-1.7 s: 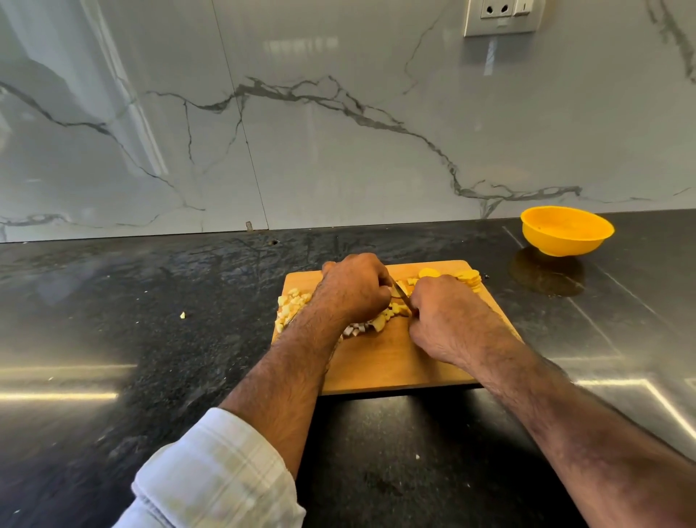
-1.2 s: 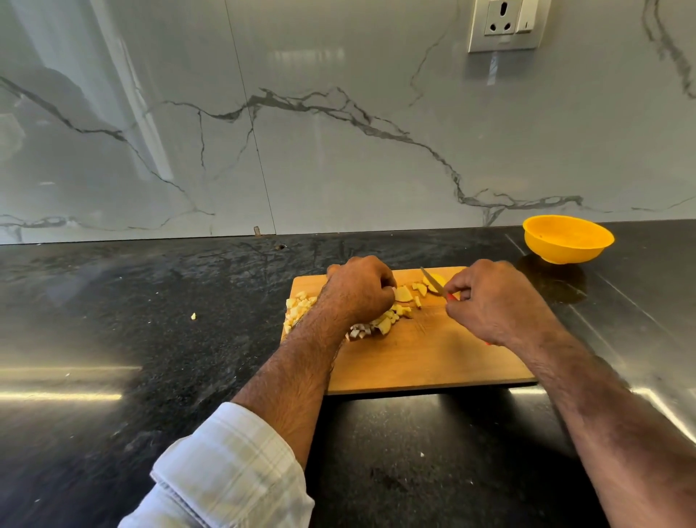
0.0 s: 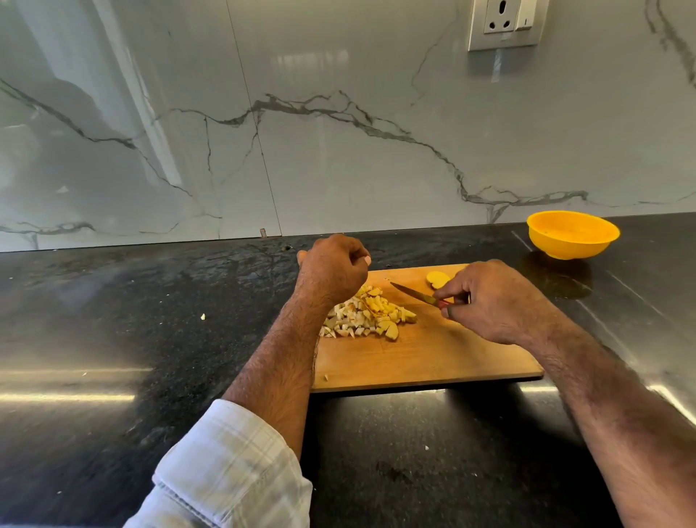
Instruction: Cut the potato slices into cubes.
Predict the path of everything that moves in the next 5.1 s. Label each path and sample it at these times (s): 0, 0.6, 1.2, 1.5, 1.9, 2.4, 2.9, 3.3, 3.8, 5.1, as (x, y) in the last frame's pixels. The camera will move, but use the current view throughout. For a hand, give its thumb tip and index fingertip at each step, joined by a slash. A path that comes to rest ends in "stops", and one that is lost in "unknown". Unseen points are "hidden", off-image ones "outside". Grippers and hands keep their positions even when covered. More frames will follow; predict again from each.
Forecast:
small knife with red handle: (426, 298) (461, 275) (469, 272) (463, 273) (451, 281) (447, 294) (436, 298) (431, 298) (427, 294) (418, 304)
round potato slice: (438, 279) (438, 279) (443, 278) (442, 282) (409, 288) (410, 293) stops
left hand: (365, 253)/(368, 257) (406, 280)/(400, 271) (453, 289)/(445, 262) (440, 286)/(439, 272) (409, 273)/(422, 270) (406, 294)/(409, 284) (408, 297)/(408, 282) (416, 295)/(409, 283) (407, 296)/(410, 290) (393, 293)/(407, 294)
right hand: (439, 306)/(429, 292) (470, 281)/(471, 277) (469, 281)/(479, 278) (469, 282)/(474, 277) (460, 288)/(462, 282) (448, 308)/(452, 295) (437, 309)/(435, 291) (439, 313)/(435, 302) (433, 307)/(432, 302) (421, 321)/(420, 303)

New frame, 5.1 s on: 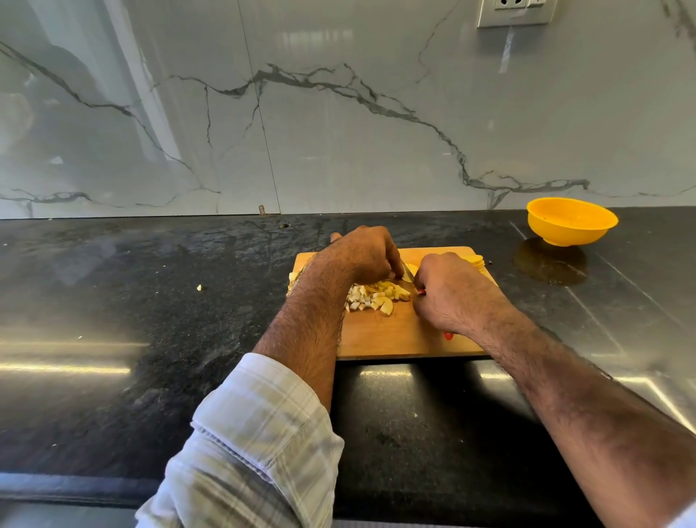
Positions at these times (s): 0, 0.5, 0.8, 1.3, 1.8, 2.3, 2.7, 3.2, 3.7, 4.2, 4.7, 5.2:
small knife with red handle: (414, 282) (412, 275) (413, 283) (443, 264) (443, 277) (441, 271) (432, 279) (430, 275) (424, 285) (417, 280) (416, 269) (408, 282)
left hand: (390, 271)/(403, 272) (377, 264)/(397, 270) (378, 267)/(398, 272) (415, 270)/(395, 263) (417, 273)/(408, 266) (415, 275)/(413, 259) (414, 274)/(414, 268) (409, 276)/(409, 272) (409, 275)/(409, 274) (401, 275)/(402, 273) (387, 264)/(393, 263) (382, 260)/(389, 260)
right hand: (416, 298)/(416, 281) (416, 287)/(414, 277) (414, 297)/(413, 283) (443, 271)/(443, 257) (447, 286)/(444, 270) (447, 280)/(442, 267) (440, 295)/(437, 286) (430, 284)/(430, 277) (426, 295)/(420, 280) (425, 290)/(418, 283) (421, 278)/(416, 270) (414, 291)/(410, 278)

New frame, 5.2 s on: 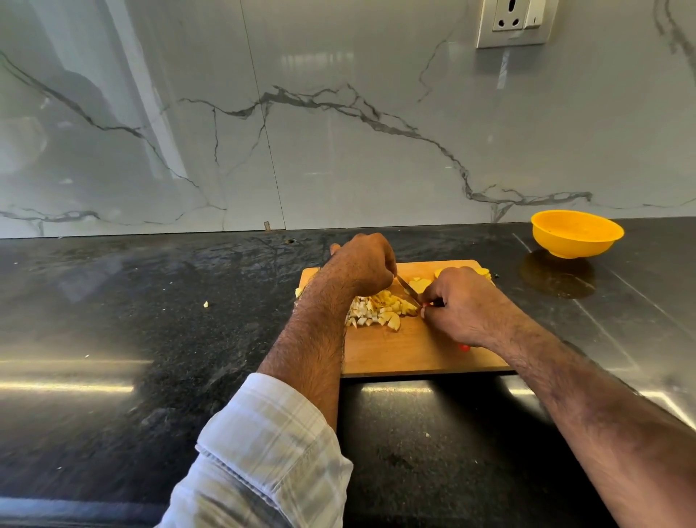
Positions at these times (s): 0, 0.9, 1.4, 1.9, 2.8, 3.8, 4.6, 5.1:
small knife with red handle: (414, 296) (413, 300) (464, 272) (480, 253) (449, 281) (439, 282) (429, 288) (427, 288)
thick round potato slice: (439, 272) (439, 272) (439, 272) (448, 279) (426, 285) (426, 285) (421, 284) (420, 283)
left hand: (388, 275)/(395, 274) (384, 247)/(382, 247) (416, 264)/(413, 256) (452, 285)/(450, 272) (420, 285)/(420, 280) (417, 284)/(421, 284) (411, 285)/(417, 285) (406, 282)/(415, 284)
right hand: (421, 305)/(416, 293) (422, 309)/(413, 297) (467, 275)/(467, 267) (479, 263)/(483, 258) (450, 296)/(449, 275) (439, 296)/(439, 284) (433, 299)/(432, 289) (428, 303)/(431, 290)

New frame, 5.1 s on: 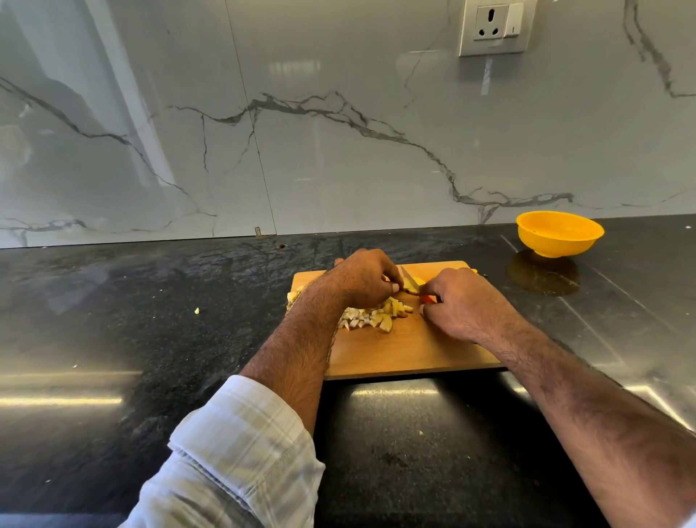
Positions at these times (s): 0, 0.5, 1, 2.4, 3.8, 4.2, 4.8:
small knife with red handle: (418, 288) (414, 295) (443, 275) (438, 287) (430, 284) (424, 293) (418, 291)
left hand: (396, 283)/(405, 285) (396, 286)/(407, 288) (420, 284)/(406, 268) (406, 289)/(411, 270) (408, 288)/(407, 275) (408, 289)/(409, 278) (403, 290)/(399, 286)
right hand: (418, 303)/(421, 291) (419, 308)/(420, 296) (443, 288)/(445, 272) (443, 302)/(437, 280) (430, 295)/(425, 276) (432, 306)/(426, 300) (424, 306)/(421, 296)

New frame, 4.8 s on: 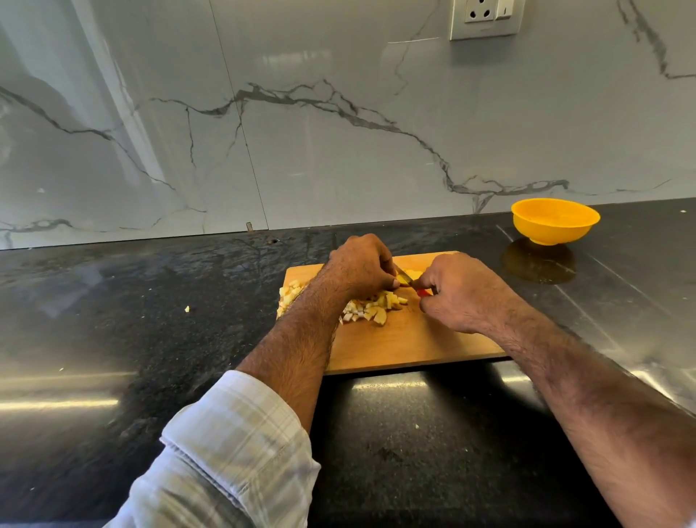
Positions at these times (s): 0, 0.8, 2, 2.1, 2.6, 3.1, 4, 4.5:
small knife with red handle: (413, 283) (407, 289) (404, 292) (420, 284) (479, 241) (483, 236) (468, 243) (475, 244)
pile of potato cubes: (370, 307) (370, 307) (363, 299) (355, 295) stops
left hand: (398, 282)/(393, 278) (382, 262)/(379, 265) (372, 241)/(365, 248) (372, 240)/(366, 247) (440, 268)/(433, 258) (464, 265)/(460, 261) (438, 274)/(444, 251) (452, 279)/(446, 264)
right hand: (419, 298)/(416, 288) (410, 300)/(406, 288) (417, 307)/(405, 289) (431, 294)/(419, 277) (478, 247)/(482, 243) (485, 242)/(486, 241) (469, 250)/(473, 235) (474, 252)/(480, 240)

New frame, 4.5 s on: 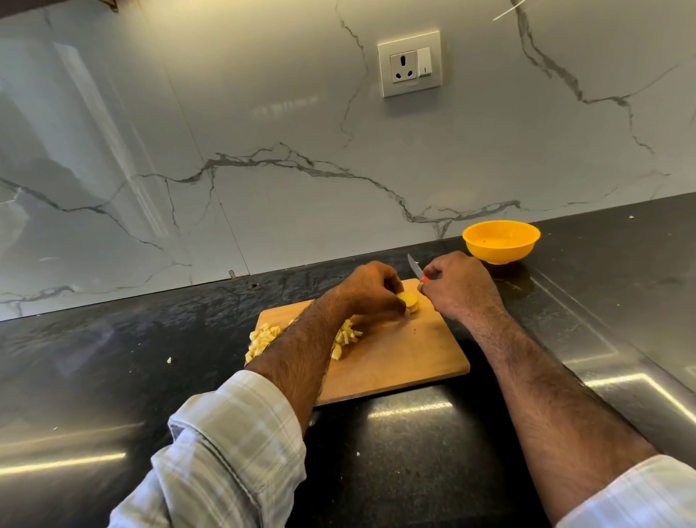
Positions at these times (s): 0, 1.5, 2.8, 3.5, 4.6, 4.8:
small knife with red handle: (421, 274) (392, 313) (388, 320) (384, 322) (392, 302) (394, 311)
small stack of potato slices: (408, 300) (376, 313) (374, 314) stops
left hand: (406, 308)/(401, 294) (381, 312)/(377, 306) (374, 315)/(372, 308) (365, 315)/(369, 311) (366, 317)/(381, 293) (372, 317)/(382, 299)
right hand: (420, 282)/(426, 270) (394, 322)/(397, 313) (394, 333)/(390, 318) (387, 337)/(381, 321) (394, 310)/(393, 297) (396, 316)/(394, 306)

